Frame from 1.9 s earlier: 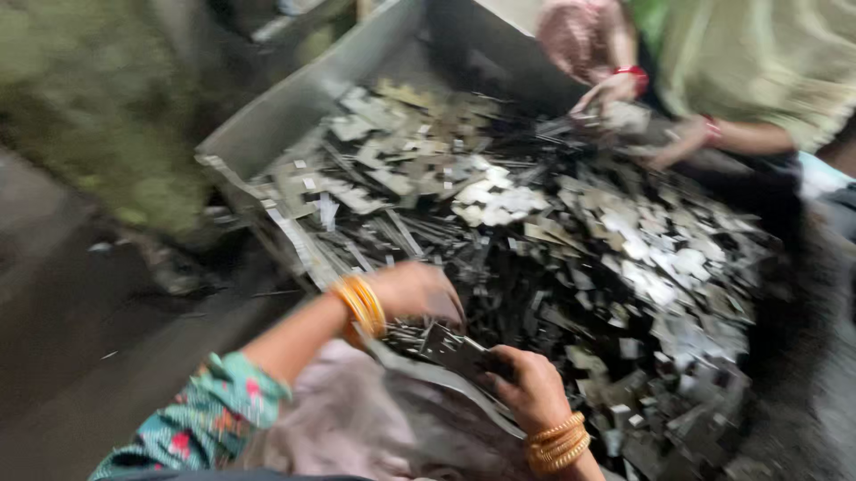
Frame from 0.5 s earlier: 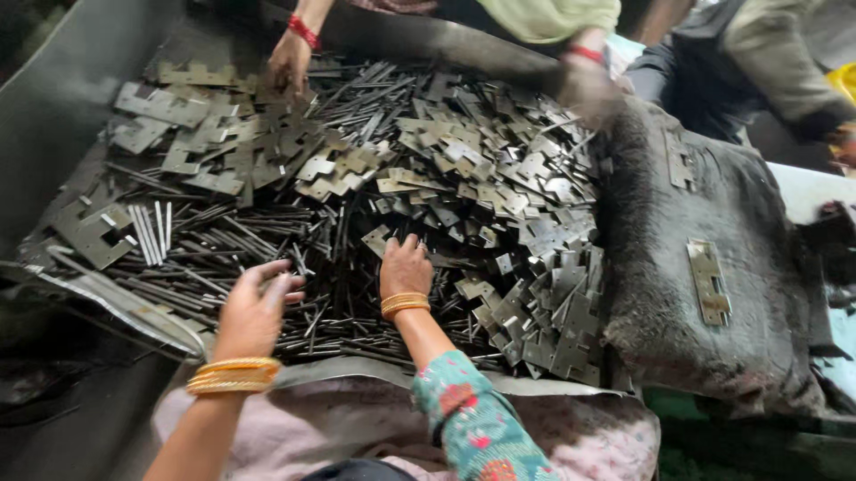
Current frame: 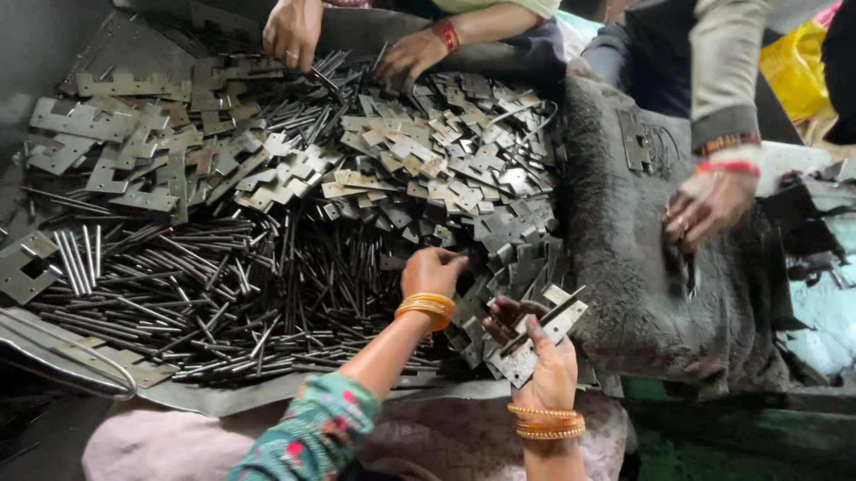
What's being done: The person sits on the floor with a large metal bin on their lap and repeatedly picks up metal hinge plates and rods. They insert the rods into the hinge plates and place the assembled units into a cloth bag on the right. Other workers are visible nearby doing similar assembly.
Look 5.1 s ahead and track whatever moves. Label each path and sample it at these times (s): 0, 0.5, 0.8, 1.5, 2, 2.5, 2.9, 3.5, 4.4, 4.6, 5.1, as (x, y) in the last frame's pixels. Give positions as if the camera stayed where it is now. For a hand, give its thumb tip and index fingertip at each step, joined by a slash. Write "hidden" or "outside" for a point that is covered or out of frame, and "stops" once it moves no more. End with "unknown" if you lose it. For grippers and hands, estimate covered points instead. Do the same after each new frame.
steel hinge with pin: (538, 337) (434, 345) (353, 364) (395, 336) (680, 251) (666, 280) hidden hidden hidden hidden hidden
steel hinge with pin: hidden hidden hidden hidden hidden (324, 359) (341, 252) (447, 278) (491, 337) stops
left hand: (464, 257)/(452, 256) (416, 386)/(432, 363) (351, 370)/(346, 343) (217, 243)/(227, 238) (155, 199)/(145, 190) (299, 341)/(299, 349) (181, 351)/(149, 301) (323, 285)/(323, 284) (472, 380)/(491, 346) (466, 368)/(466, 343) (478, 318)/(483, 327)
right hand: (533, 319)/(524, 305) (467, 307)/(417, 299) (376, 318)/(363, 306) (427, 332)/(422, 320) (702, 263)/(728, 263) (338, 372)/(326, 308) (325, 281)/(321, 272) (429, 288)/(433, 270) (518, 334)/(472, 313) (489, 335)/(472, 313) (502, 339)/(498, 306)

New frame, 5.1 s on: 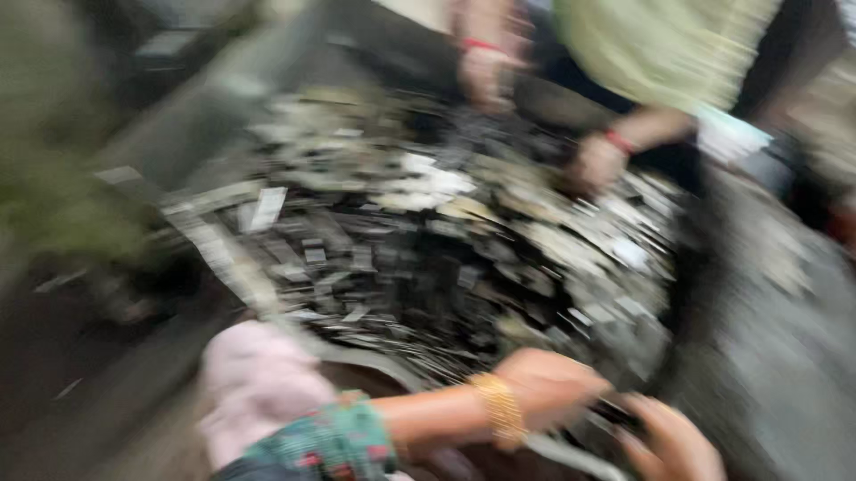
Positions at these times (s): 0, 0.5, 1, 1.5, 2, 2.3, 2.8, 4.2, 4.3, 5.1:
steel hinge with pin: (609, 412) hidden hidden hidden hidden hidden hidden outside stops
notched steel hinge plate: (221, 198) (255, 176) (304, 195) (373, 221) (476, 260) (465, 281) (399, 238) (598, 421) (598, 419) (591, 447)
left hand: (604, 383)/(603, 396) (305, 189)/(303, 188) (268, 189)/(265, 170) (302, 182)/(301, 186) (271, 215)/(269, 216) (293, 265)/(295, 259) (330, 276)/(324, 263) (529, 377)/(527, 363) (517, 409)/(511, 385) (511, 426)/(528, 406)
right hand: (610, 426)/(617, 391) (607, 356)/(616, 346) (490, 313)/(469, 311) (443, 302)/(408, 307) (495, 305)/(501, 280) (514, 304)/(511, 276) (418, 266)/(436, 272) (589, 398)/(553, 366) (559, 387)/(543, 368) (595, 437)/(646, 411)

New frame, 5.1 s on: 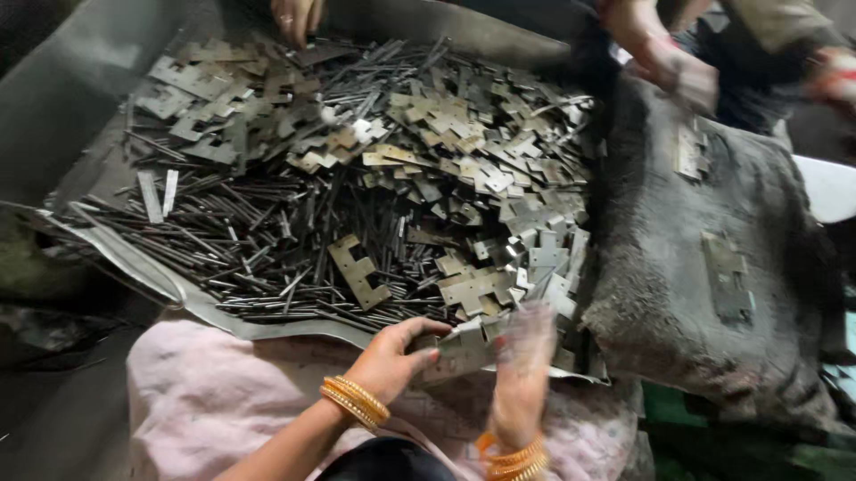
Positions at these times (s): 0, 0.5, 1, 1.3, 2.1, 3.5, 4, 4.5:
notched steel hinge plate: (468, 347) (552, 305) (677, 238) (666, 267) (666, 267) (666, 267) (666, 267) hidden
notched steel hinge plate: (358, 271) (345, 251) (395, 276) (434, 297) (379, 304) (373, 263) (416, 299) (422, 296)
notched steel hinge plate: hidden hidden hidden hidden hidden (288, 266) (357, 264) (427, 297)
left hand: (437, 355)/(449, 332) (366, 268)/(364, 264) (370, 259)/(376, 247) (427, 301)/(424, 269) (386, 252)/(387, 247) (264, 268)/(269, 267) (331, 272)/(333, 255) (417, 299)/(412, 288)
right hand: (502, 338)/(542, 301) (534, 346)/(539, 326) (669, 262)/(719, 262) (445, 296)/(432, 287) (387, 299)/(387, 290) (386, 275)/(391, 273) (420, 273)/(411, 267) (452, 268)/(439, 253)

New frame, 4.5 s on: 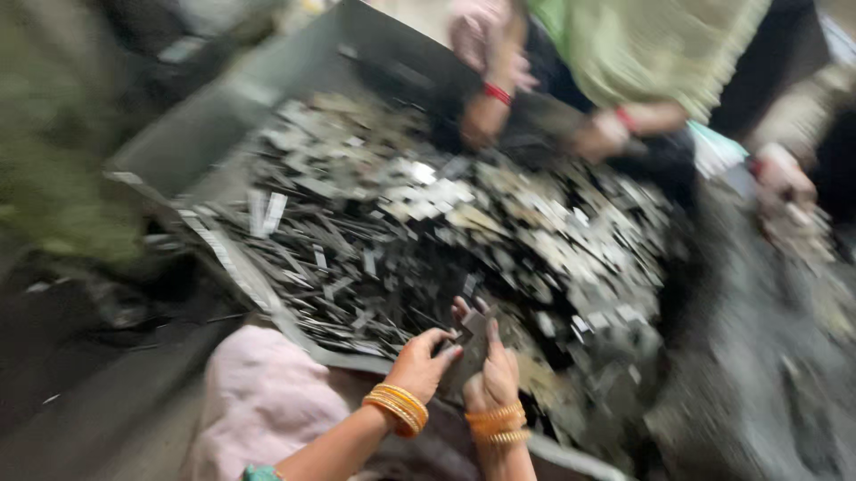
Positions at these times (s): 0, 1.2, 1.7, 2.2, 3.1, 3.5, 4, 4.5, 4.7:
notched steel hinge plate: (468, 345) (698, 328) hidden hidden hidden hidden hidden hidden hidden
notched steel hinge plate: (465, 345) (698, 328) hidden hidden hidden hidden hidden hidden hidden
U-shaped metal rod tool: hidden hidden hidden (227, 204) (328, 194) (363, 191) (386, 191) (318, 273) (375, 295)
left hand: (457, 346)/(453, 333) (284, 263)/(270, 279) (140, 287)/(140, 290) (242, 252)/(259, 260) (220, 226)/(195, 191) (213, 229)/(204, 204) (204, 232)/(203, 208) (158, 231)/(138, 205) (80, 330)/(57, 311)
right hand: (494, 319)/(481, 302) (655, 318)/(680, 313) (479, 293)/(491, 272) (222, 344)/(248, 265) (325, 144)/(327, 122) (421, 223)/(405, 192) (465, 251)/(437, 203) (352, 286)/(345, 268) (449, 334)/(422, 292)

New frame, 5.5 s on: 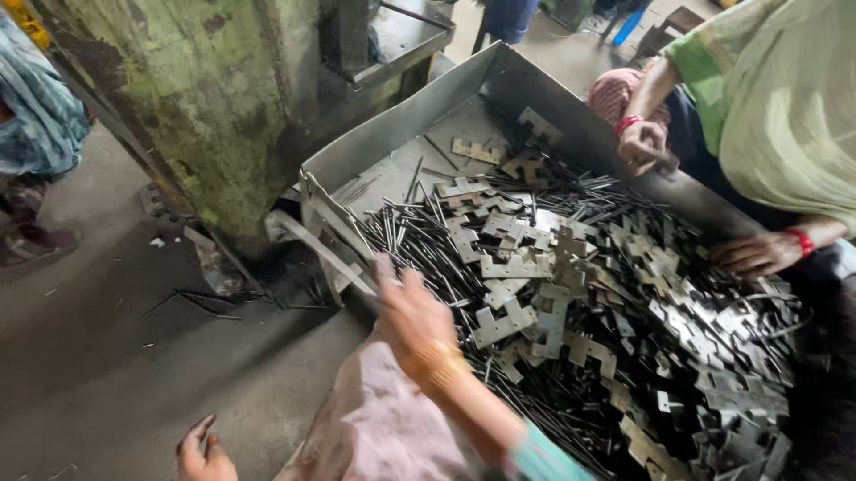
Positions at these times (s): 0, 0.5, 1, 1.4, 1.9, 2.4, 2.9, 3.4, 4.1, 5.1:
U-shaped metal rod tool: (324, 254) hidden hidden hidden (367, 257) stops
steel hinge with pin: hidden hidden (536, 242) (659, 365) (529, 366) (614, 418) (660, 439) (632, 455) outside outside
notched steel hinge plate: (504, 323) (504, 323) (504, 323) (503, 342) (500, 331) (605, 366) (666, 444) (638, 457) outside outside
left hand: (210, 425)/(206, 405) (282, 379)/(282, 361) (405, 345)/(410, 321) (485, 334)/(481, 315) (462, 331)/(463, 324) (580, 340)/(579, 323) (648, 434)/(634, 392) (610, 412)/(606, 395) (566, 332)/(582, 322) (610, 325)/(607, 321)
right hand: (389, 308)/(388, 263) (438, 256)/(437, 258) (511, 261)/(513, 253) (713, 354)/(681, 334) (537, 380)/(536, 378) (619, 393)/(606, 384) (668, 419)/(645, 393) (637, 476)/(641, 462) (756, 468)/(759, 447) (613, 408)/(610, 398)

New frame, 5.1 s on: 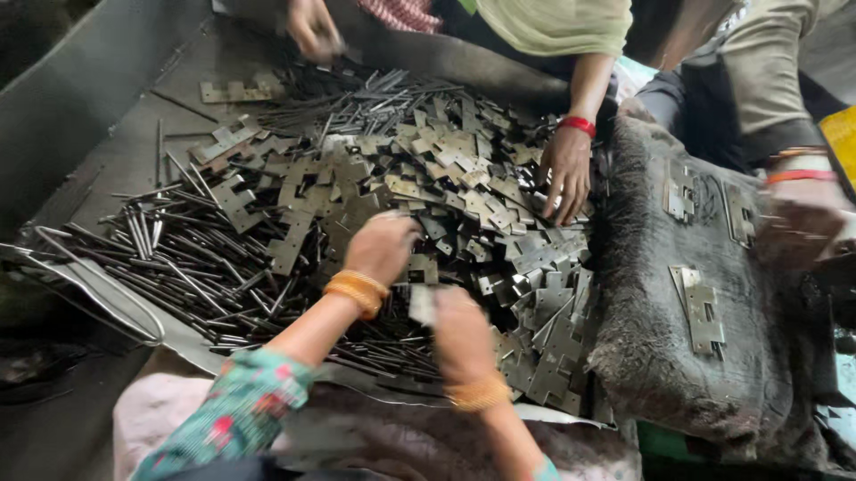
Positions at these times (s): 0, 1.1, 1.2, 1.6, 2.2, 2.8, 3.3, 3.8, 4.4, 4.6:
steel hinge with pin: (423, 305) (500, 378) (474, 377) (449, 379) (463, 429) (731, 294) (750, 354) (750, 354) hidden hidden
notched steel hinge plate: hidden hidden hidden (403, 321) (460, 429) (731, 294) (750, 354) (750, 354) hidden hidden
notched steel hinge plates: hidden hidden hidden hidden hidden hidden hidden (406, 340) (370, 338) (348, 355)
left hand: (411, 236)/(411, 231) (390, 295)/(393, 288) (387, 297)/(388, 291) (379, 315)/(373, 299) (431, 399)/(430, 377) (331, 261)/(328, 259) (375, 275)/(379, 269) (382, 358)/(391, 346) (342, 364)/(339, 358) (324, 365)/(325, 358)
right hand: (438, 315)/(433, 307) (495, 343)/(485, 327) (475, 344)/(464, 328) (463, 336)/(435, 325) (463, 375)/(468, 344) (685, 299)/(727, 298) (442, 330)/(432, 319) (424, 330)/(397, 341) (385, 332)/(371, 324) (364, 355)/(348, 341)

